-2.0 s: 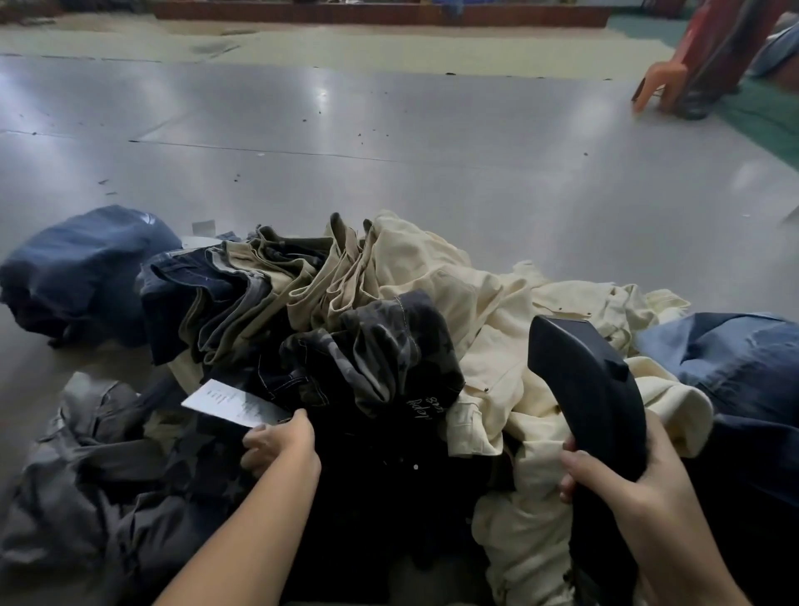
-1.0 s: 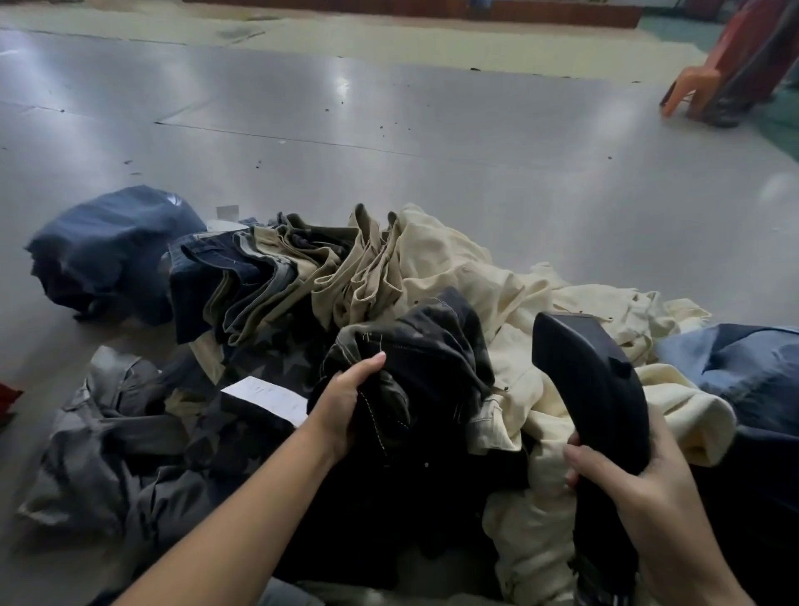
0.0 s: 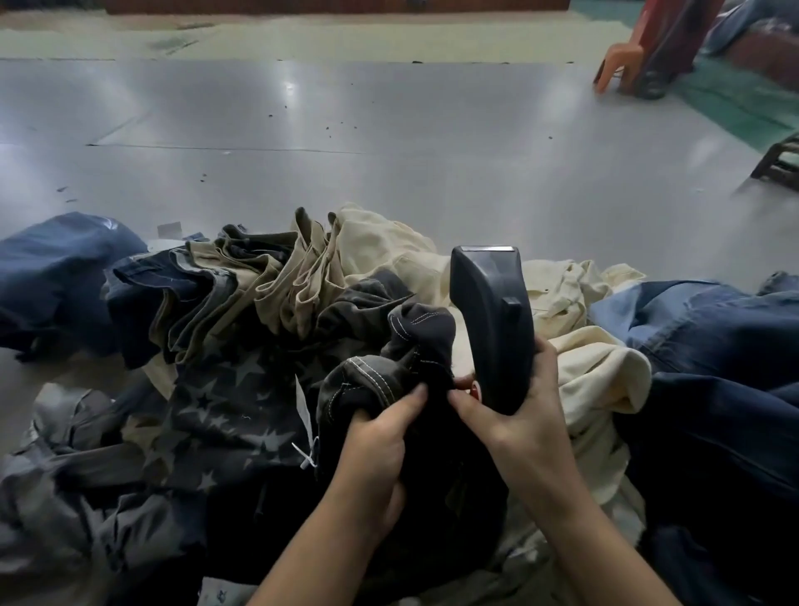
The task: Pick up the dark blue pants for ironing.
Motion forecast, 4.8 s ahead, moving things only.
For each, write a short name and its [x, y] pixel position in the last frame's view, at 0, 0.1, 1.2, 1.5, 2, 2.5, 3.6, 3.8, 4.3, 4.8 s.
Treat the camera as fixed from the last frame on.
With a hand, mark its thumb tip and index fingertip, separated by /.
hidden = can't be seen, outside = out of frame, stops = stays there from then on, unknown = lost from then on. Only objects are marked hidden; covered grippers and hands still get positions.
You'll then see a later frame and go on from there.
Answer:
dark star-print pants with gray lining: [393, 362] [394, 361] [419, 427] [423, 426] [450, 413] [438, 426] [464, 406] [428, 424] [412, 422] [399, 421]
black handheld nozzle with ribbed hose: [502, 344] [502, 342] [510, 366] [525, 354] [611, 353] [629, 387] [650, 311] [615, 289] [569, 340] [531, 381]
left hand: [431, 389]/[453, 383] [438, 402]/[460, 385] [420, 371]/[462, 396] [436, 416]/[462, 410] [392, 413]/[448, 444] [371, 397]/[400, 387] [436, 428]/[410, 372] [388, 391]/[409, 398] unknown
right hand: [447, 394]/[491, 331] [450, 394]/[495, 328] [465, 384]/[474, 355] [477, 365]/[489, 352] [562, 369]/[572, 332] [581, 408]/[608, 363] [584, 349]/[602, 345] [559, 307]/[571, 284] unknown

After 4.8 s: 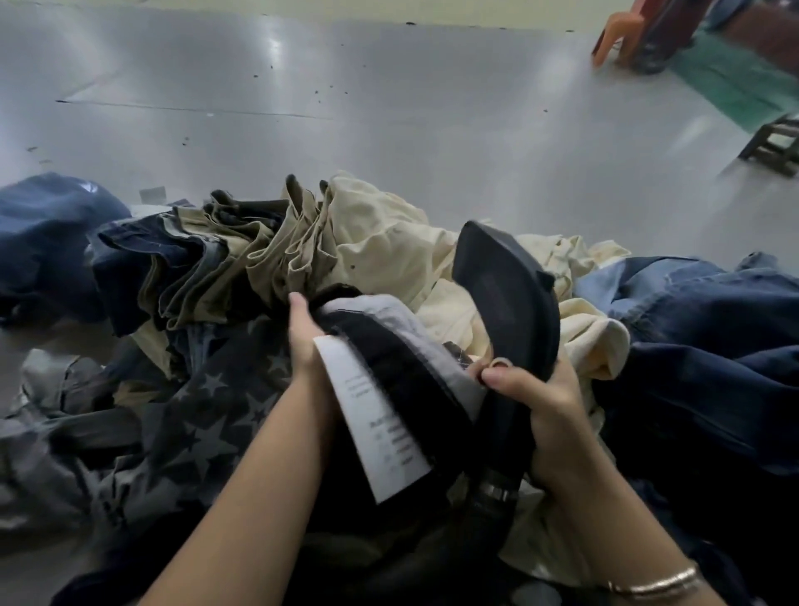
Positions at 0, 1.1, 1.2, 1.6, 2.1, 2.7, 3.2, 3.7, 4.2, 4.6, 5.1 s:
dark star-print pants with gray lining: [393, 381] [401, 420] [405, 426] [401, 436] [405, 434] [407, 437] [407, 436] [394, 419] [382, 469] [393, 452] [363, 430]
black handheld nozzle with ribbed hose: [519, 344] [550, 359] [527, 389] [499, 415] [516, 414] [509, 419] [513, 416] [569, 367] [525, 402] [520, 402] [526, 385]
left hand: [295, 285]/[367, 287] [381, 321]/[397, 325] [383, 327]/[403, 335] [401, 337]/[411, 320] [399, 332]/[410, 325] [396, 334]/[411, 327] [394, 331]/[410, 326] [341, 312]/[361, 307] [348, 338]/[308, 290] [371, 447]/[387, 407] [374, 331]/[373, 347]
right hand: [477, 384]/[476, 338] [502, 382]/[515, 332] [488, 413]/[498, 348] [468, 458]/[469, 384] [496, 466]/[481, 382] [492, 470]/[470, 390] [489, 460]/[469, 385] [534, 387]/[534, 341] [492, 420]/[499, 377] [481, 419]/[494, 378] [484, 405]/[501, 364]

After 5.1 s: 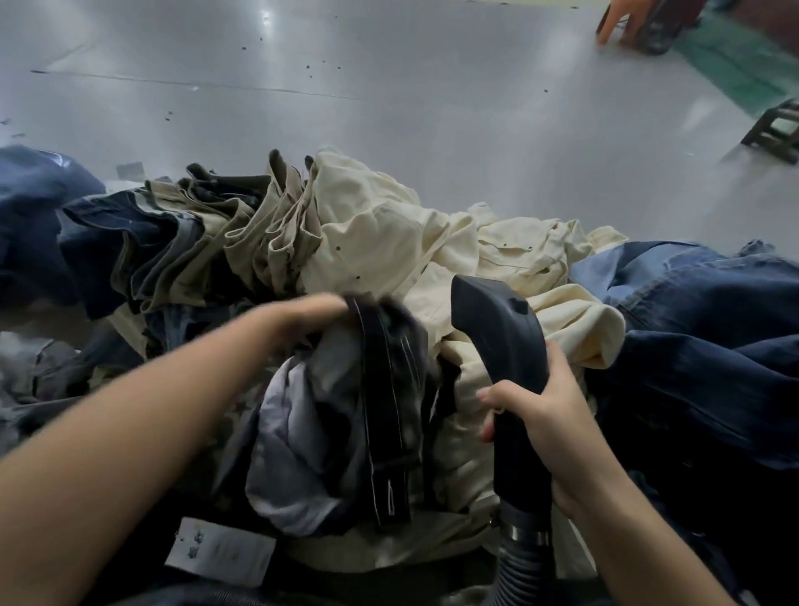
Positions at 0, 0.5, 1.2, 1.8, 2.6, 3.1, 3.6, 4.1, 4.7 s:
dark star-print pants with gray lining: [343, 419] [355, 315] [398, 325] [396, 318] [440, 331] [410, 371] [373, 375] [400, 404] [383, 373]
black handheld nozzle with ribbed hose: [517, 372] [511, 375] [570, 346] [592, 351] [606, 317] [605, 317] [500, 348] [527, 320] [544, 386]
left hand: [360, 315]/[358, 332] [366, 320]/[361, 329] [421, 312]/[455, 316] [438, 314]/[443, 333] [519, 324]/[518, 352] [431, 348]/[449, 340] [462, 378]/[470, 387] [462, 369]/[469, 378] [375, 290]/[421, 306]
right hand: [471, 394]/[491, 350] [476, 411]/[489, 355] [520, 388]/[537, 331] [544, 383]/[562, 338] [553, 342]/[565, 304] [557, 327]/[574, 300] [457, 401]/[462, 330] [498, 335]/[502, 337] [515, 447]/[498, 356]

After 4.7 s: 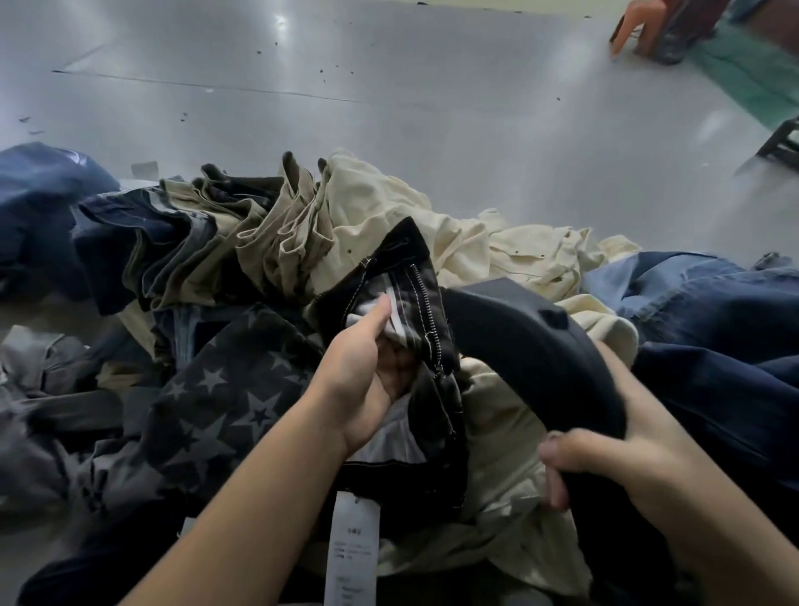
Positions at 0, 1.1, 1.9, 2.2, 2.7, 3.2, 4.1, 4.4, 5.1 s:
dark star-print pants with gray lining: [402, 381] [418, 387] [410, 378] [429, 377] [418, 384] [373, 345] [406, 395] [405, 419] [360, 393]
black handheld nozzle with ribbed hose: [568, 400] [590, 367] [618, 368] [619, 362] [597, 379] [634, 383] [539, 328] [518, 332] [504, 396]
left hand: [390, 295]/[437, 313] [412, 313]/[460, 326] [383, 291]/[434, 295] [457, 339]/[463, 347] [400, 364]/[403, 362] [369, 236]/[392, 244] [407, 402]/[436, 381] [437, 361]/[477, 387] [347, 300]/[381, 327]
right hand: [537, 463]/[520, 367] [545, 404]/[550, 330] [568, 380]/[596, 333] [561, 383]/[592, 345] [551, 411]/[582, 365] [569, 425]/[605, 367] [498, 351]/[516, 312] [477, 355]/[492, 311] [482, 461]/[468, 377]

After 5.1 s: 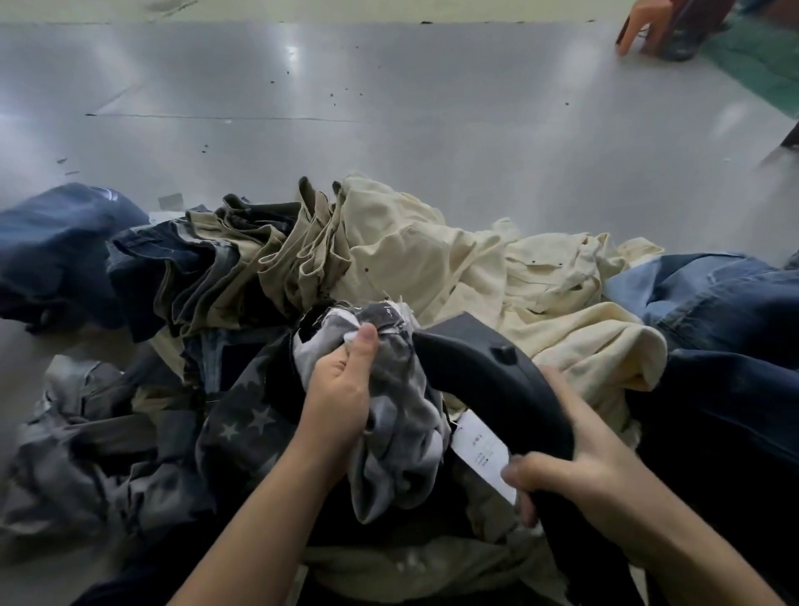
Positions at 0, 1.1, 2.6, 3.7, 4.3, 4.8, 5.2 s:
dark star-print pants with gray lining: [381, 412] [397, 438] [408, 445] [397, 408] [399, 412] [379, 395] [387, 382]
black handheld nozzle with ribbed hose: [524, 412] [565, 400] [532, 421] [556, 378] [556, 377] [568, 395] [584, 387]
left hand: [365, 321]/[399, 345] [392, 344]/[430, 360] [419, 387]/[412, 361] [361, 334]/[407, 328] [401, 337]/[418, 331] [383, 360]/[356, 368] [341, 278]/[373, 285]
right hand: [505, 479]/[488, 394] [533, 443]/[516, 372] [491, 442]/[511, 435] [519, 433]/[507, 358] [516, 391]/[528, 371] [529, 412]/[536, 379] [533, 417]/[545, 356]

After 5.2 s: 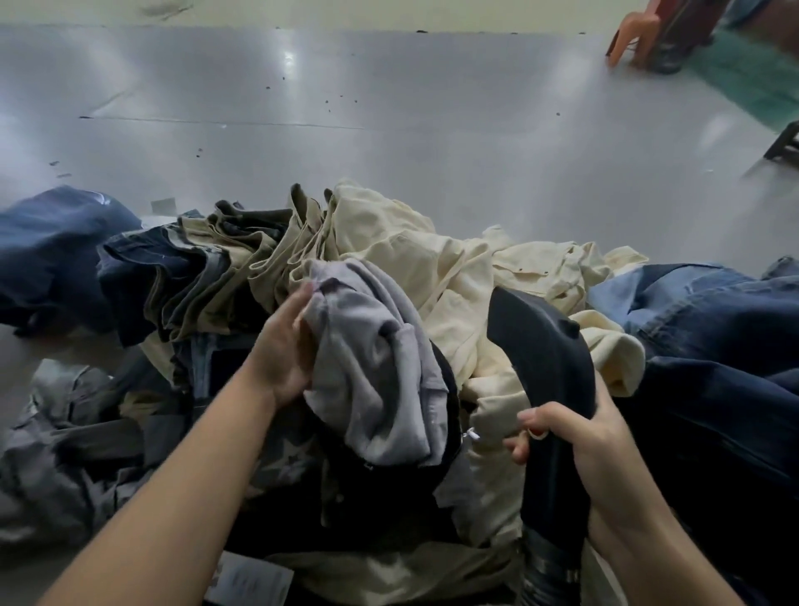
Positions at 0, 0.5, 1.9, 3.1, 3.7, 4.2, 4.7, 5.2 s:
dark star-print pants with gray lining: [372, 387] [393, 420] [410, 480] [430, 397] [432, 398] [416, 396] [411, 395] [401, 373]
black handheld nozzle with ribbed hose: [557, 394] [560, 408] [538, 401] [562, 312] [590, 329] [592, 347] [560, 394] [483, 441]
left hand: [327, 286]/[359, 293] [343, 311]/[384, 321] [403, 335]/[440, 355] [394, 405]/[343, 429] [321, 353]/[351, 336] [343, 301]/[402, 305] [351, 340]/[388, 321] [362, 321]/[420, 315]
right hand: [509, 422]/[521, 363] [520, 469]/[509, 374] [504, 450]/[480, 368] [525, 339]/[535, 297] [554, 354]/[566, 312] [551, 382]/[551, 307] [527, 444]/[515, 358] [468, 535]/[438, 420]

